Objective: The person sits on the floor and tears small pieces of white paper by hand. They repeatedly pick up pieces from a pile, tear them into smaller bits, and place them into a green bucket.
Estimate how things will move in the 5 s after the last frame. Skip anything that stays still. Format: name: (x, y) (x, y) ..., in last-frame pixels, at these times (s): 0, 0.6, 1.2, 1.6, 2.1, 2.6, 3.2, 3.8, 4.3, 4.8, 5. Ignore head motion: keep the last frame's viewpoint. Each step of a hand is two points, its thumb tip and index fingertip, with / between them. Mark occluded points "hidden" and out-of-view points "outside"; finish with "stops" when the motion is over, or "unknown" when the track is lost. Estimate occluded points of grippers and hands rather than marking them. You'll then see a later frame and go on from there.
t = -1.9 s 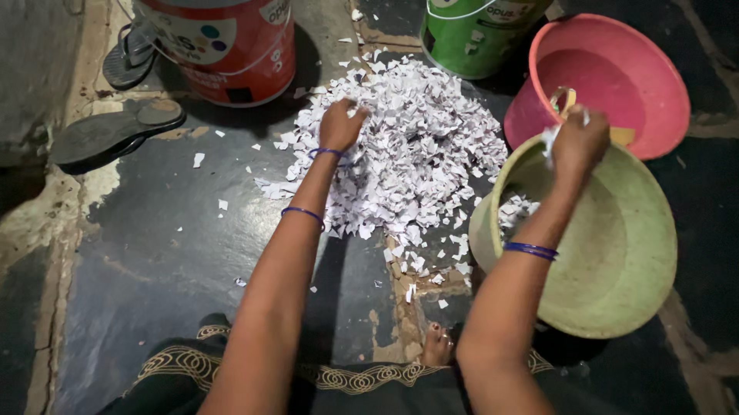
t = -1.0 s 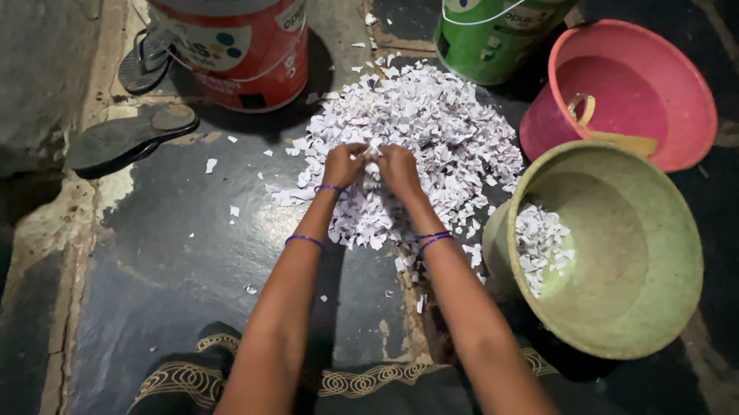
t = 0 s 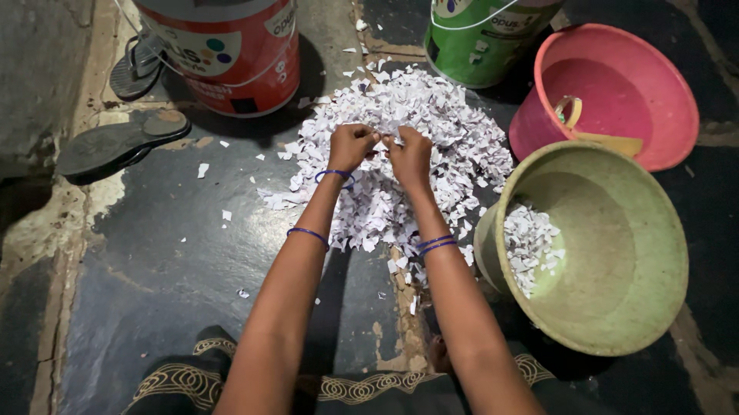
handful of white paper scraps: (386, 139) (389, 126) (421, 98) (389, 127) (398, 117) (391, 124) (404, 119) (392, 124) (403, 116) (404, 114) (419, 121)
left hand: (378, 135)/(377, 138) (379, 122)/(381, 125) (361, 127)/(362, 131) (380, 121)/(377, 126) (373, 128)/(366, 137) (379, 125)/(382, 126) (386, 118)/(385, 116) (384, 113)/(386, 117) (380, 111)/(382, 118) (396, 114)/(395, 111) (412, 118)/(412, 108)
right hand: (385, 137)/(393, 140) (384, 129)/(389, 132) (407, 95)/(414, 97) (383, 134)/(388, 130) (385, 111)/(390, 112) (390, 121)/(393, 125) (405, 126)/(405, 112) (401, 127)/(396, 120) (401, 109)/(407, 111) (407, 111)/(406, 117) (425, 111)/(423, 115)

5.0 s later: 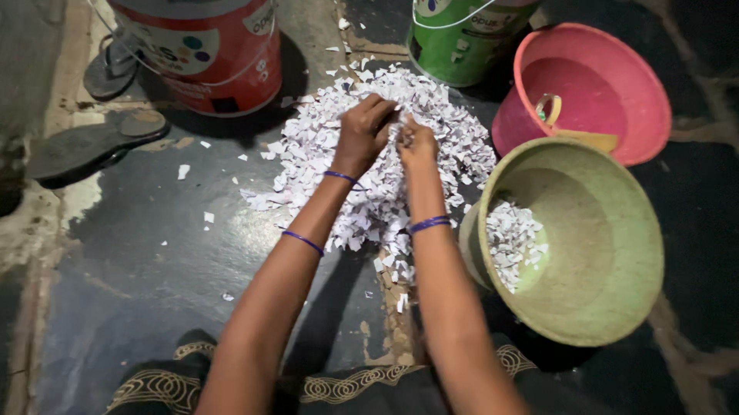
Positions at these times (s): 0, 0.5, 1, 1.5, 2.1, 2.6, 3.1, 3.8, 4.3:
handful of white paper scraps: (401, 121) (393, 112) (395, 115) (416, 117) (390, 110) (401, 128) (470, 123) hidden hidden
left hand: (392, 118)/(392, 108) (387, 112)/(381, 107) (384, 119)/(374, 124) (395, 107)/(391, 113) (382, 98)/(381, 103) (383, 93)/(388, 98) (411, 111)/(409, 101) (335, 176)/(329, 172) (365, 162)/(360, 153)
right hand: (407, 111)/(405, 115) (384, 112)/(389, 114) (384, 117)/(389, 120) (413, 114)/(410, 110) (396, 113)/(395, 105) (414, 99)/(398, 100) (482, 102)/(475, 112) (407, 168)/(424, 173) (390, 159)/(394, 162)

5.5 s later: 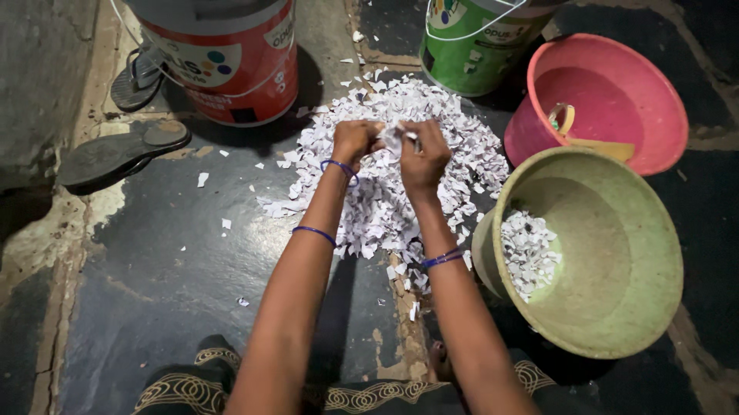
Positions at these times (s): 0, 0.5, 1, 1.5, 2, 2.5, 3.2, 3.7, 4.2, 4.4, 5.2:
handful of white paper scraps: (393, 135) (400, 127) (390, 136) (390, 126) (374, 130) (400, 125) (395, 126) (376, 128) (392, 125) (394, 124) (478, 132)
left hand: (381, 125)/(383, 127) (388, 121)/(389, 120) (384, 127)/(390, 121) (381, 118)/(385, 117) (367, 125)/(373, 120) (385, 129)/(384, 128) (386, 124)/(385, 128) (371, 116)/(371, 122) (392, 126)/(389, 130) (392, 130)/(388, 132) (438, 118)/(437, 99)
right hand: (402, 128)/(404, 125) (401, 125)/(402, 124) (398, 129)/(395, 123) (384, 136)/(386, 126) (380, 135)/(389, 141) (411, 113)/(409, 131) (392, 133)/(400, 121) (385, 131)/(389, 136) (398, 114)/(400, 124) (397, 121)/(404, 133) (482, 107)/(474, 121)

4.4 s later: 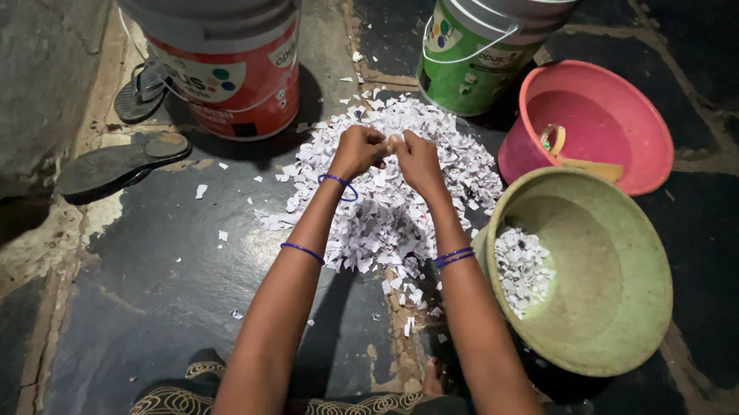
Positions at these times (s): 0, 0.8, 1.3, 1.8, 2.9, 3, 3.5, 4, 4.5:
handful of white paper scraps: (393, 141) (473, 150) hidden hidden hidden hidden hidden hidden hidden
handful of white paper scraps: hidden hidden hidden hidden (396, 162) (400, 162) (398, 154) (396, 142) (399, 138)
left hand: (390, 146)/(386, 149) (434, 136)/(434, 118) (370, 193)/(366, 172) (372, 218)/(373, 187) (390, 155)/(393, 150) (395, 157)/(396, 153) (394, 148)/(390, 147) (381, 141)/(386, 138) (390, 134)/(387, 135)
right hand: (395, 138)/(402, 150) (477, 126)/(469, 139) (492, 148)/(488, 151) (400, 221)/(410, 221) (406, 170)/(402, 160) (410, 169)/(406, 160) (397, 158)/(399, 156) (402, 138)/(406, 135) (398, 142)/(401, 132)

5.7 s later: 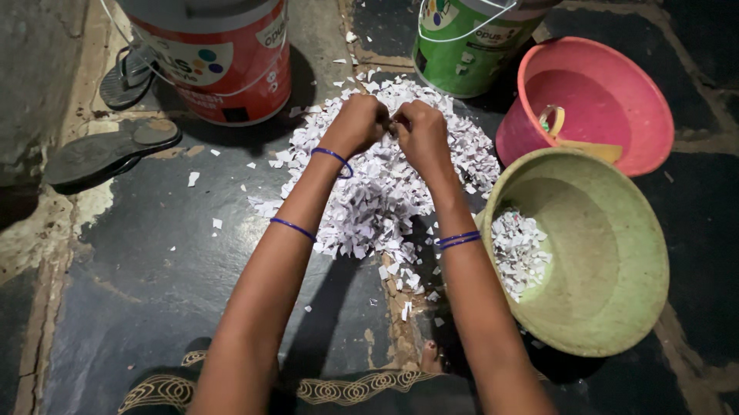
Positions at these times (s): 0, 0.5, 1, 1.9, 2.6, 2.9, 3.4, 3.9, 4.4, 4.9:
handful of white paper scraps: (391, 120) (389, 109) (398, 113) (398, 113) (403, 122) (393, 105) (389, 107) (404, 106) (415, 116) (444, 132)
left hand: (383, 126)/(386, 120) (365, 106)/(368, 110) (391, 109)/(382, 119) (392, 114)/(389, 111) (374, 94)/(375, 98) (384, 95)/(386, 98) (389, 98)/(389, 105) (394, 104)/(394, 107) (408, 99)/(413, 94) (415, 94)/(414, 89)
right hand: (397, 123)/(399, 118) (407, 100)/(411, 99) (397, 108)/(400, 103) (397, 122)/(399, 117) (406, 99)/(399, 104) (382, 113)/(381, 122) (388, 115)/(393, 121) (402, 101)/(398, 112) (417, 108)/(415, 115) (449, 110)/(443, 120)

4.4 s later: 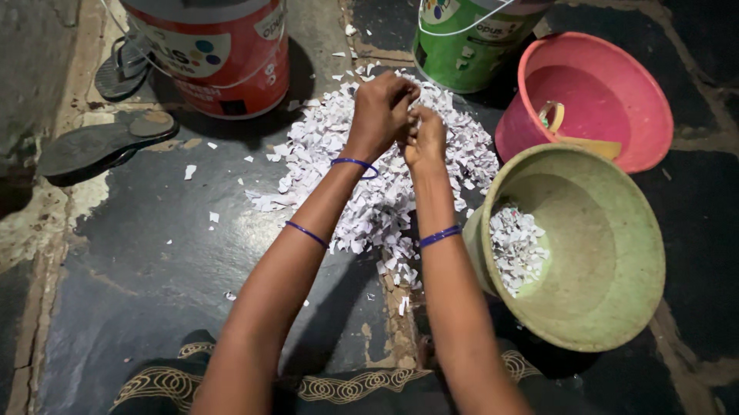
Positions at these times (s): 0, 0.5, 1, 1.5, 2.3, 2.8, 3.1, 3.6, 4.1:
handful of white paper scraps: (415, 113) (443, 129) hidden hidden hidden hidden hidden hidden hidden
handful of white paper scraps: hidden hidden hidden hidden (380, 131) (366, 125) (380, 113) stops
left hand: (407, 95)/(412, 91) (414, 90)/(413, 86) (354, 171)/(350, 155) (341, 187)/(333, 163) (377, 129)/(374, 129) (358, 118)/(364, 116) (373, 116)/(367, 125) (376, 108)/(374, 111) (374, 103)/(376, 105)
right hand: (416, 104)/(414, 112) (448, 106)/(443, 116) (502, 128)/(504, 130) (362, 174)/(373, 159) (380, 138)/(389, 137) (371, 121)/(373, 124) (379, 118)/(382, 110) (387, 118)/(388, 120) (386, 110)/(392, 111)

